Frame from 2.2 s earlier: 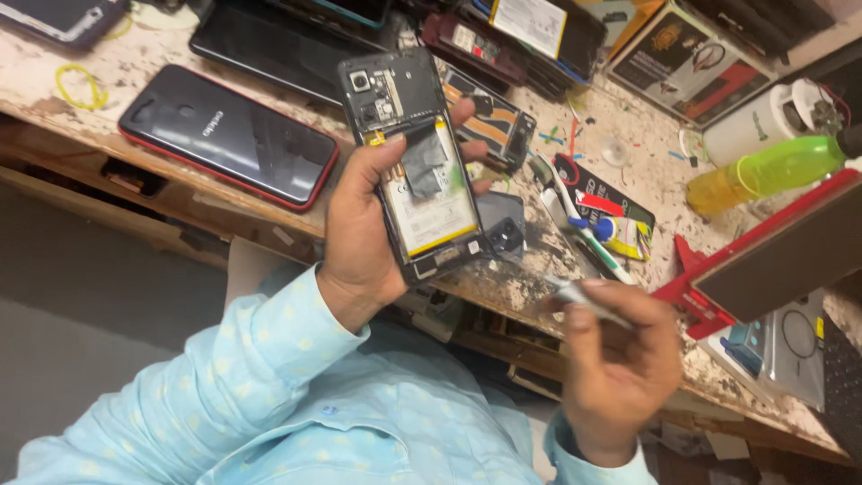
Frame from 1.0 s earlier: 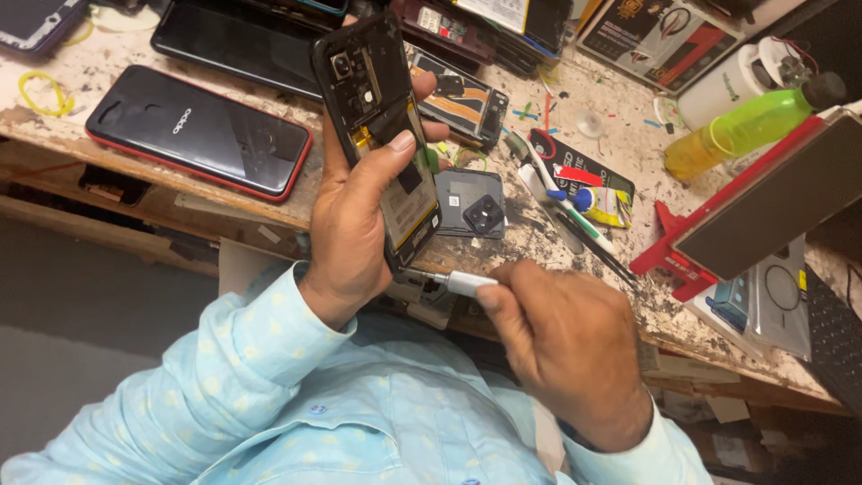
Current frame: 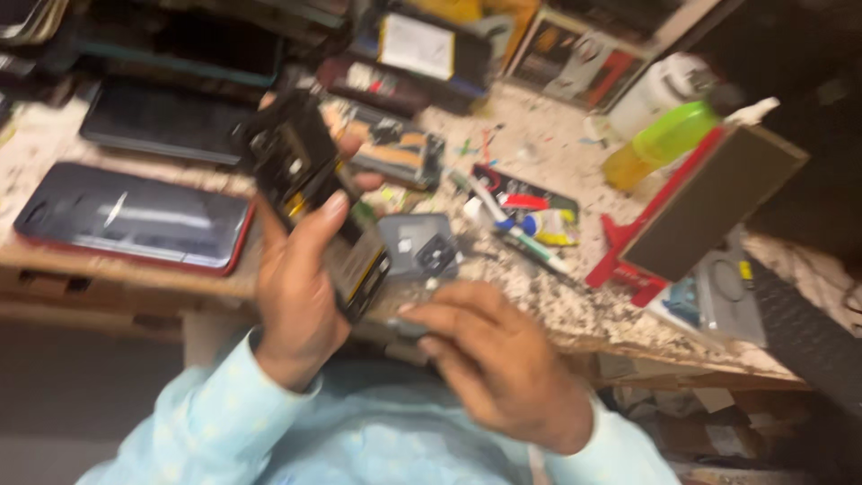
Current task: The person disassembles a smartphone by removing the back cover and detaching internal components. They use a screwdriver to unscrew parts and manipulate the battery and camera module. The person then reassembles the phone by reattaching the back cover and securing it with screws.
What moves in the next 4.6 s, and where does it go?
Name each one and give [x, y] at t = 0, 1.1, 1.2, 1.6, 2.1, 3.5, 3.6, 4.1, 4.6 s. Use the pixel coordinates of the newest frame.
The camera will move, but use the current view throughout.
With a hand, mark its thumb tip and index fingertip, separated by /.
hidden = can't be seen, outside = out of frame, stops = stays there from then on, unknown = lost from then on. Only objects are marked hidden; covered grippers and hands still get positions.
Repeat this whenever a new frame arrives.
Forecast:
black smartphone with exposed battery: [317, 205] [323, 205] [324, 206] [345, 240] [372, 264] [380, 269] stops
small silver screwdriver: [411, 327] [413, 320] [409, 313] [584, 119] [549, 112] [451, 253] stops
left hand: [337, 204]/[314, 135] [340, 204]/[285, 118] [338, 206]/[288, 122] [336, 223]/[340, 169] [371, 243]/[347, 167] [393, 247]/[402, 238] [391, 247]/[399, 236] [395, 249]/[402, 238] [391, 241]/[400, 238]
right hand: [429, 337]/[421, 307] [414, 337]/[417, 308] [412, 328]/[418, 306] [578, 112]/[584, 105] [541, 108]/[551, 98] [462, 267]/[472, 247] stops

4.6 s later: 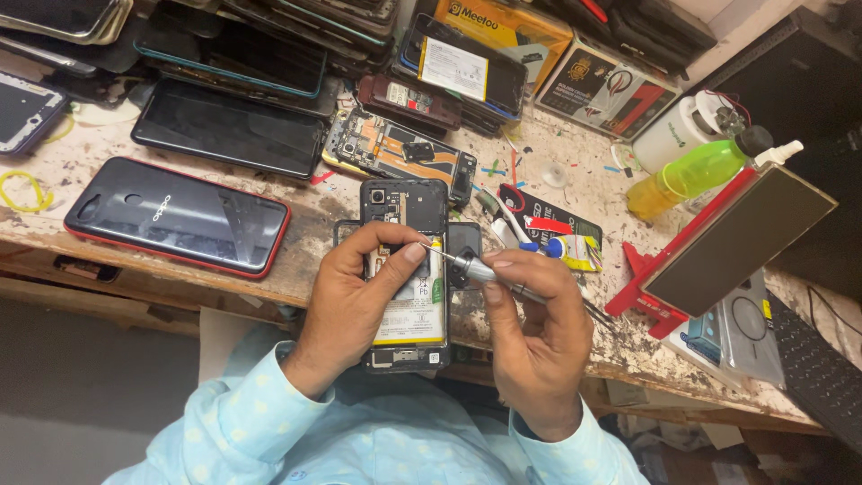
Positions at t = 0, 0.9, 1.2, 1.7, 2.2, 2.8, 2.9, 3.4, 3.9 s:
black smartphone with exposed battery: [405, 276] [415, 284] [418, 284] stops
small silver screwdriver: [480, 271] [519, 244] [513, 235] [503, 222] [505, 221] [507, 216] stops
left hand: [416, 253]/[424, 250] [428, 275]/[437, 238] [430, 280]/[443, 241] [434, 279]/[450, 243] [432, 282]/[448, 248] [431, 280]/[446, 246] [431, 278]/[445, 243] [429, 280]/[388, 174] [430, 279]/[388, 173]
right hand: [490, 287]/[502, 267] [531, 258]/[542, 242] [523, 249]/[530, 235] [508, 237]/[515, 208] [509, 237]/[510, 205] [510, 226]/[505, 197] [514, 230]/[506, 201] [502, 220]/[507, 198] [498, 208]/[509, 189]

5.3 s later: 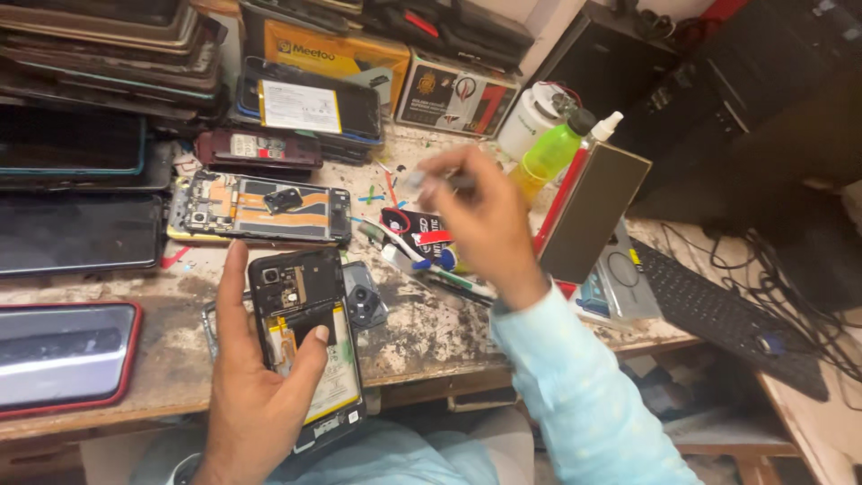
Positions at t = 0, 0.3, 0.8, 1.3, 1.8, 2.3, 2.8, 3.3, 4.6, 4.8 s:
small silver screwdriver: [424, 179] [484, 117] [471, 124] [471, 130] [420, 245] [382, 306] [377, 313] [377, 317] [338, 312] [339, 307]
left hand: [317, 337]/[236, 249] [309, 337]/[234, 246] [309, 334]/[250, 246] [311, 335]/[276, 261] [311, 322]/[317, 297] [312, 312]/[316, 301] [310, 314]/[316, 307] [309, 316]/[315, 309] [317, 341]/[293, 261] [320, 340]/[292, 260]
right hand: [430, 185]/[429, 174] [489, 110]/[490, 107] [473, 123]/[478, 118] [475, 130]/[479, 124] [440, 240]/[438, 225] [400, 312]/[405, 295] [396, 323]/[397, 305] [394, 327]/[397, 313] [353, 331]/[336, 297] [347, 313]/[334, 275]

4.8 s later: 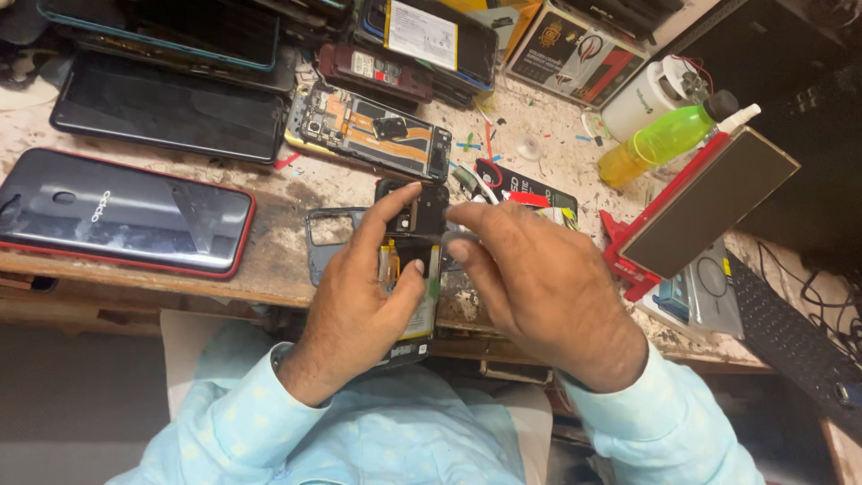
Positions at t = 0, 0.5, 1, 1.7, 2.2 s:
black smartphone with exposed battery: [407, 271] [409, 274] [409, 272] [397, 282] [388, 282]
small silver screwdriver: [454, 240] [446, 245] [448, 235] [599, 103] [572, 92]
left hand: [417, 269]/[411, 183] [416, 269]/[410, 187] [418, 271]/[412, 187] [404, 275]/[392, 195] [396, 281]/[392, 193]
right hand: [458, 248]/[459, 206] [465, 275]/[442, 247] [461, 244]/[458, 212] [603, 96]/[598, 88] [575, 88]/[576, 84]

